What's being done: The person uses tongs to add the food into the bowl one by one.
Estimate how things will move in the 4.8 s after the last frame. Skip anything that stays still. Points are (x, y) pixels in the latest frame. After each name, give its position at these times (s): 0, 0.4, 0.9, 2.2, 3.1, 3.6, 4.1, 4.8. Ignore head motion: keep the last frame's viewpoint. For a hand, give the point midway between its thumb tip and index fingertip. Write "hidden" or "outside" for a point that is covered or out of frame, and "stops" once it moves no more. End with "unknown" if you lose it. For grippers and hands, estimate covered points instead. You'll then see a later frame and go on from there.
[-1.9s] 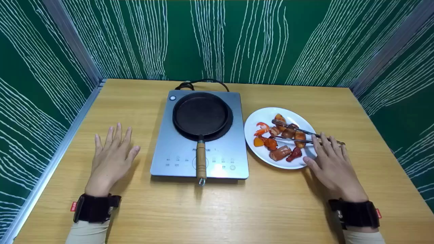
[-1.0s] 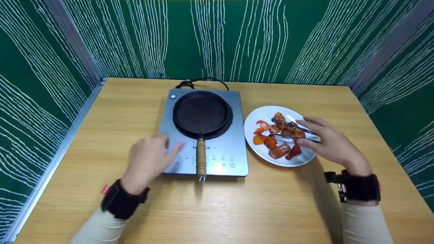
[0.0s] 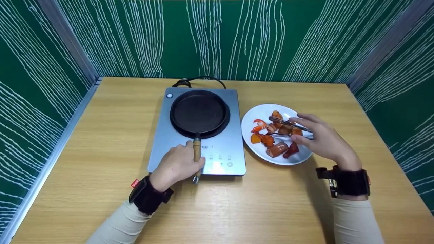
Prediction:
metal tongs: (296, 131) (296, 131) (296, 131) (296, 131) (296, 131) (297, 132) (297, 125) (289, 137)
left hand: (207, 155) (200, 157) (186, 152) (172, 141) stops
right hand: (298, 128) (299, 127) (298, 127) (298, 128) (310, 131) (310, 133) (313, 130) (306, 142)

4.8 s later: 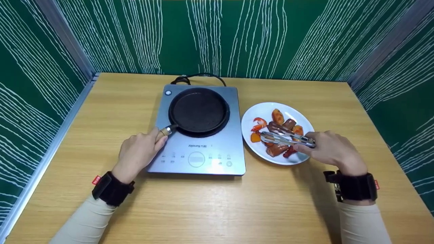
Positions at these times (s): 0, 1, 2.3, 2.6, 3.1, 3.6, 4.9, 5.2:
metal tongs: (290, 137) (288, 137) (245, 106) (227, 100) (212, 94) (211, 96) (224, 93) (257, 100)
orange-red chicken drumstick: (267, 140) (266, 135) (224, 101) (209, 97) (196, 92) stops
right hand: (307, 142) (307, 142) (268, 116) (249, 106) (234, 97) (231, 98) (246, 99) (276, 107)

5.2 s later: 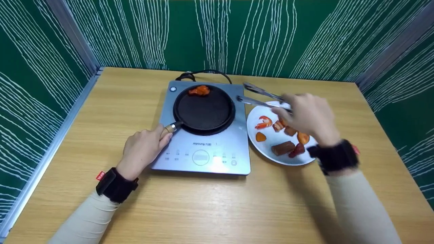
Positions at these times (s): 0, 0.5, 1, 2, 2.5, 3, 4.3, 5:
metal tongs: (264, 99) (292, 121) (283, 126) (280, 124) (279, 124) (280, 117) (227, 97) (224, 97)
red and white shrimp: (264, 123) (264, 123) (264, 123) (264, 123) (263, 123) (262, 114) (216, 96) (213, 95)
right hand: (284, 106) (312, 128) (306, 129) (303, 130) (303, 129) (301, 123) (251, 99) (246, 98)

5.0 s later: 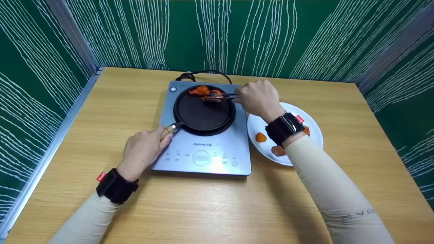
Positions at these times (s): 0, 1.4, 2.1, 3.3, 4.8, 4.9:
metal tongs: (224, 97) (265, 104) (301, 116) (294, 121) (295, 120) (295, 118)
right hand: (246, 98) (286, 110) (320, 124) (311, 133) (313, 130) (313, 128)

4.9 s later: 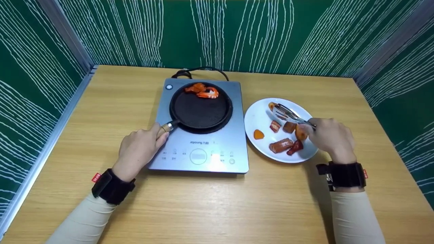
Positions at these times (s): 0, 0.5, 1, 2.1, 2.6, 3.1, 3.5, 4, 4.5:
metal tongs: (293, 115) (269, 114) (225, 105) (204, 98) (204, 100) (206, 99) (214, 96) (256, 98) (289, 105)
golden chicken wing: (277, 110) (251, 105) (206, 99) (189, 95) stops
right hand: (311, 125) (291, 124) (250, 114) (222, 100) (223, 102) (226, 102) (236, 101) (275, 106) (305, 113)

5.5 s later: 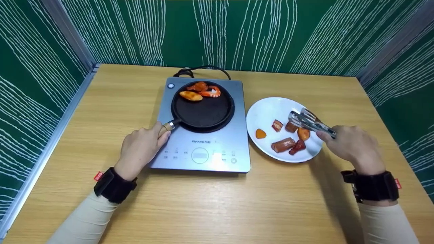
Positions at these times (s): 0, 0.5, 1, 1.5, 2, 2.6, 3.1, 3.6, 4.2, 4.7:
metal tongs: (311, 122) (303, 121) (304, 121) (301, 122) (301, 121) (304, 120) (305, 119) (300, 122) (299, 120) (298, 115)
brown sausage piece: (292, 125) (292, 125) (289, 121) (288, 121) (288, 121) (287, 118) (283, 119) (282, 119) (282, 113) (280, 106)
right hand: (332, 135) (323, 133) (323, 132) (323, 132) (322, 131) (323, 130) (324, 129) (320, 131) (321, 130) (322, 127)

